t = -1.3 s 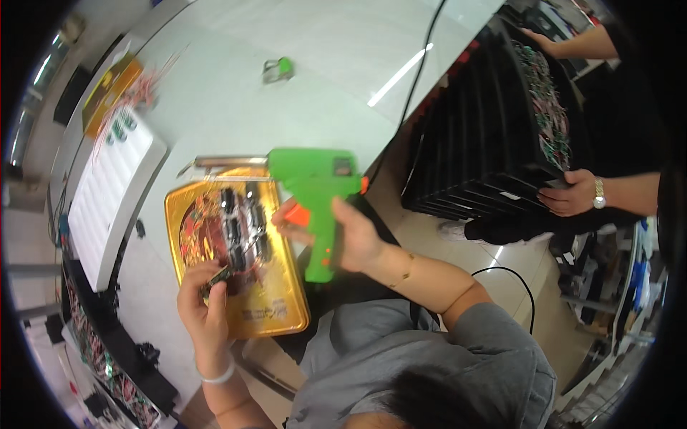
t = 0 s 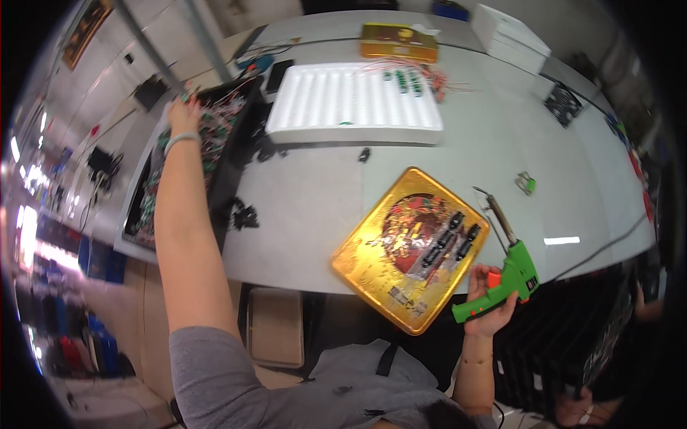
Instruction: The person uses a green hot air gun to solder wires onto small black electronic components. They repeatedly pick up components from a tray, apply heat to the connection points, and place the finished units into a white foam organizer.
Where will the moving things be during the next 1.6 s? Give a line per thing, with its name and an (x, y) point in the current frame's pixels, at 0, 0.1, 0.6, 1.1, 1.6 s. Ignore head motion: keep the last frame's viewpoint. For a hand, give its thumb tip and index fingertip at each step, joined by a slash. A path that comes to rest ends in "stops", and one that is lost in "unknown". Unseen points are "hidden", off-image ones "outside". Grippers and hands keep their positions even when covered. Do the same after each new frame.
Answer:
green soldering gun: (516, 272) (515, 272) (514, 275) (512, 280) (543, 276)
small green circuit board with wires: (185, 98) (193, 109) hidden hidden hidden
small green circuit board with wires: (386, 76) (386, 76) (386, 76) (381, 62) (375, 48)
left hand: (180, 98)/(181, 96) (186, 103)/(184, 103) (351, 73)/(354, 72) (392, 71)/(389, 71) (368, 29)/(371, 34)
right hand: (518, 292)/(498, 269) (518, 291)/(497, 270) (517, 294)/(494, 274) (514, 302)/(489, 277) (550, 298)/(524, 273)

